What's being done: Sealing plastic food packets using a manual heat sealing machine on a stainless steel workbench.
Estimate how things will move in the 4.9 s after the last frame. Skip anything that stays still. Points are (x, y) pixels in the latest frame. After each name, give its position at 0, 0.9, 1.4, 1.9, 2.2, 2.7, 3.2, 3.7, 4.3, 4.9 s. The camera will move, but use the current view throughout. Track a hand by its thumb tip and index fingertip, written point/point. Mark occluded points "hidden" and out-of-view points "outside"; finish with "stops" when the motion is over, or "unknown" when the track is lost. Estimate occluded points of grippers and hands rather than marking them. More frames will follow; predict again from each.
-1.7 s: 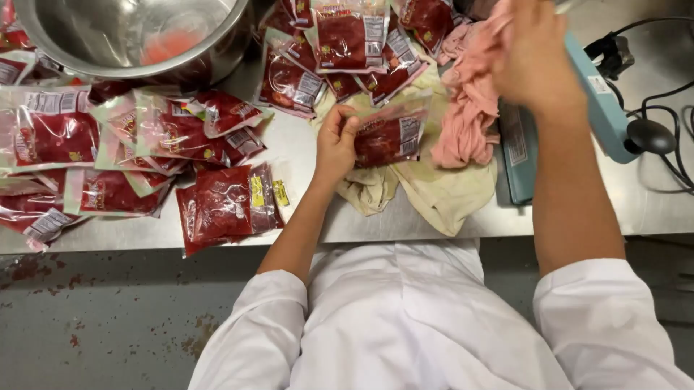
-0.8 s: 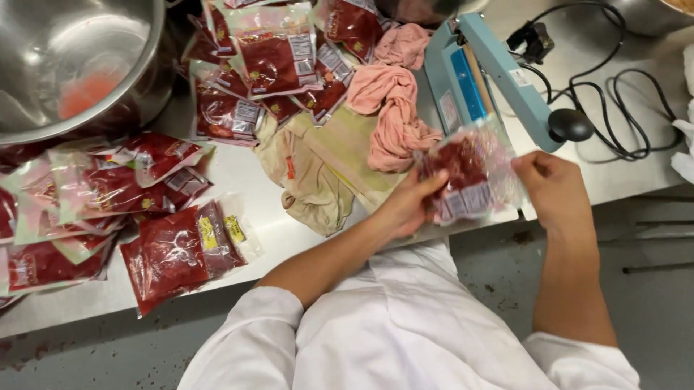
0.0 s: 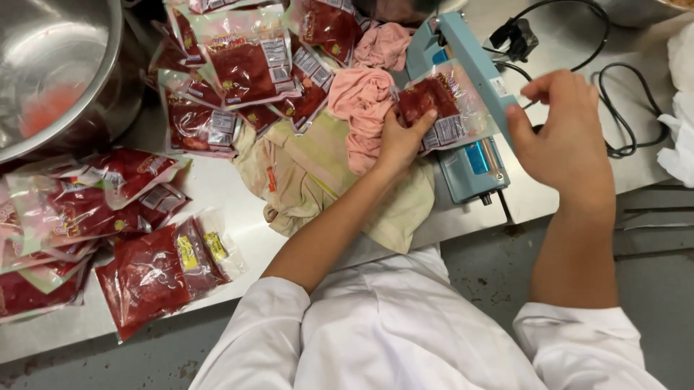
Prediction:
blue heat sealer with lever arm: (484, 82) (473, 91) (473, 92) (474, 94) (473, 94) (473, 94) (472, 96) (469, 89) stops
left hand: (433, 110)/(412, 102) (426, 106)/(418, 100) (425, 108)/(415, 100) (423, 107)/(416, 100) (422, 107)/(415, 100) (421, 107)/(415, 100) (412, 109)/(414, 99) (417, 111)/(417, 101) (413, 112)/(414, 99) (410, 109)/(413, 98)
right hand: (514, 109)/(529, 97) (514, 149)/(508, 130) (512, 149)/(508, 129) (515, 148)/(508, 129) (514, 149)/(507, 130) (514, 148)/(507, 129) (514, 148)/(507, 131) (531, 131)/(520, 115) (522, 129)/(509, 109) (510, 145)/(502, 126)

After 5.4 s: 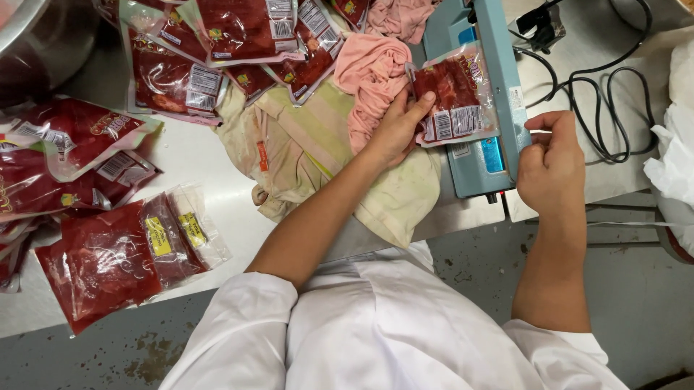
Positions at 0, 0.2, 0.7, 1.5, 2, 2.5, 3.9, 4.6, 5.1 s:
red pork packet: (453, 96) (454, 96) (468, 79) (345, 163) (331, 172) (330, 173) (323, 171) (328, 159) (328, 159)
blue heat sealer with lever arm: (504, 85) (505, 85) (532, 73) (533, 85) stops
left hand: (431, 94)/(432, 80) (433, 94)/(431, 78) (467, 76)/(452, 66) (308, 166)/(318, 154) (299, 167)/(304, 156) (288, 159)/(299, 155) (274, 161)/(286, 154) (340, 179)/(328, 139) (368, 219)/(330, 139)
right hand: (542, 152)/(535, 130) (542, 152)/(533, 130) (585, 90)/(587, 79) (386, 165)/(391, 171) (366, 171)/(367, 177) (363, 177)/(366, 184) (357, 170)/(356, 177) (354, 162)/(354, 172) (358, 158)/(357, 165)

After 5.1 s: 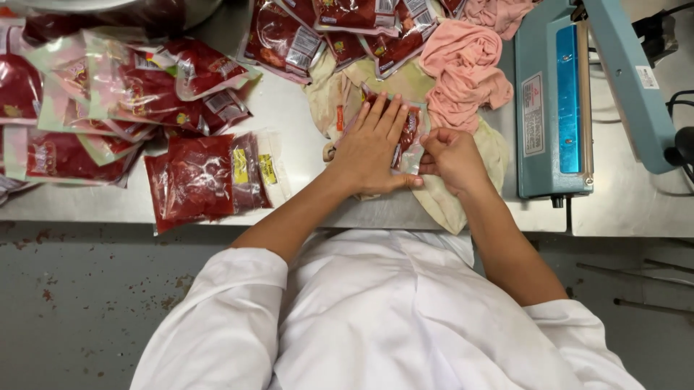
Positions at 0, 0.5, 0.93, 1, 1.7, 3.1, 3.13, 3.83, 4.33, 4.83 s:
red pork packet: (395, 132) (387, 91) (398, 102) (400, 105) outside outside stops
red pork packet: hidden hidden hidden hidden outside outside outside outside outside (414, 124)
left hand: (424, 189)/(404, 108) (347, 118)/(367, 86) (397, 134)/(383, 112) (398, 133)/(383, 115) (340, 96)/(340, 71) (339, 82)/(353, 87) (339, 84)/(353, 89) (341, 88)/(352, 83) (425, 16)/outside (390, 103)/(388, 97)
right hand: (423, 136)/(421, 142) (433, 111)/(460, 86) (397, 145)/(400, 116) (384, 152)/(390, 119) (393, 8)/outside outside outside outside outside (424, 132)/(430, 112)

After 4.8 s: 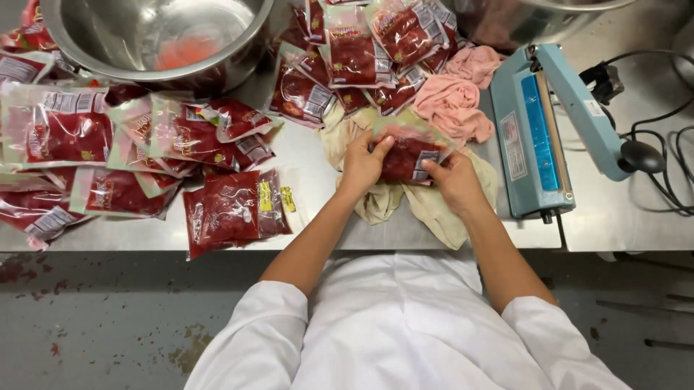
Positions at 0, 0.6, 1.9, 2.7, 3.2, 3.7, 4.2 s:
red pork packet: (412, 154) (421, 152) (427, 150) (431, 152) (428, 161) (431, 159) (422, 162)
left hand: (391, 140)/(389, 136) (433, 192)/(410, 153) (417, 189)/(407, 155) (416, 183)/(413, 165) (419, 178)/(406, 167) (413, 167)/(401, 157) (392, 149)/(390, 148)
right hand: (422, 163)/(425, 147) (438, 150)/(434, 149) (431, 174)/(433, 151) (418, 180)/(425, 149) (414, 172)/(419, 153) (418, 167)/(425, 150) (443, 156)/(440, 151)

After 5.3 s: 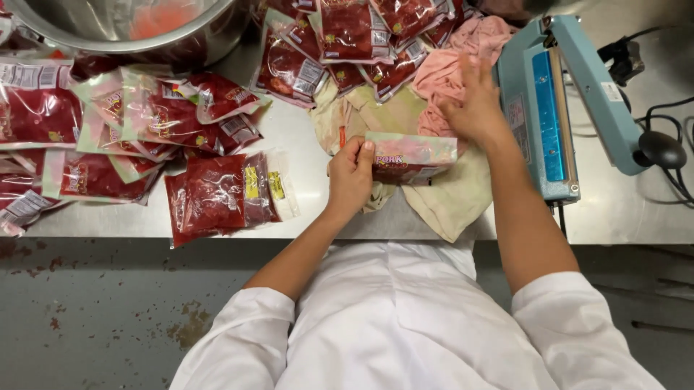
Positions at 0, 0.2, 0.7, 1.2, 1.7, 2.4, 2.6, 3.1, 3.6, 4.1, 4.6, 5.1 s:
red pork packet: (410, 157) (411, 157) (410, 149) (372, 155) (386, 148) (380, 86) (381, 87) (402, 106) (406, 123) (391, 142) (412, 127) (398, 136)
pink wiping cloth: (446, 87) (442, 86) (545, 73) (419, 171) (425, 173) (419, 141) (421, 142) (439, 148) (437, 152) (418, 163) (443, 153) (472, 69)
left hand: (369, 142)/(368, 163) (371, 141)/(377, 144) (373, 130)/(376, 127) (361, 140)/(369, 141) (376, 130)/(379, 135) (405, 151)/(405, 148) (412, 147)/(405, 152) (423, 165)/(423, 139) (378, 107)/(381, 110) (379, 121)/(379, 128) (376, 122)/(384, 125) (376, 107)/(378, 119)
right hand: (444, 97)/(460, 59) (451, 81)/(448, 73) (619, 7)/outside (374, 167)/(359, 108) (440, 142)/(421, 126) (438, 100)/(432, 93) (440, 98)/(435, 91) (462, 100)/(450, 97) (469, 106)/(464, 98) (405, 137)/(399, 117) (484, 115)/(474, 101) (424, 118)/(430, 121)

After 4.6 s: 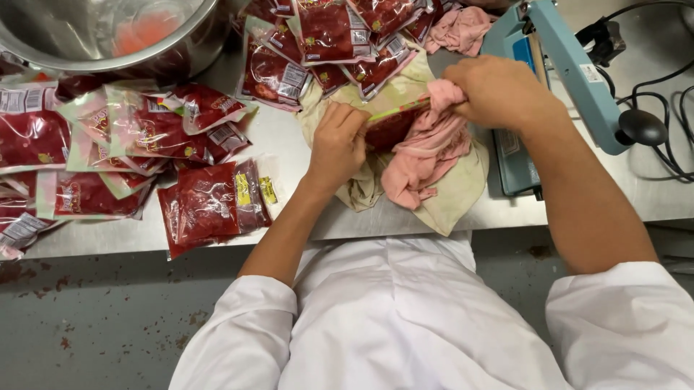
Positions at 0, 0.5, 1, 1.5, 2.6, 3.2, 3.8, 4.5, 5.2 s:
red pork packet: (395, 122) (381, 133) (467, 180) (526, 151) (505, 91) stops
pink wiping cloth: (430, 146) (451, 61) stops
blue heat sealer with lever arm: (577, 76) (577, 76) (577, 76) (577, 76) (557, 75) (555, 76) (555, 78) stops
left hand: (359, 121)/(366, 123) (356, 106)/(359, 117) (417, 132)/(437, 117) (506, 146)/(490, 135) (482, 89)/(474, 82) (494, 97)/(485, 90) (491, 99)/(483, 88) (485, 81)/(488, 87) (479, 71)/(497, 80)
right hand: (466, 105)/(455, 91) (404, 113)/(410, 116) (496, 156)/(488, 174) (576, 137)/(574, 154) (585, 139)/(588, 125) (584, 140)/(588, 122) (584, 140)/(586, 124) stops

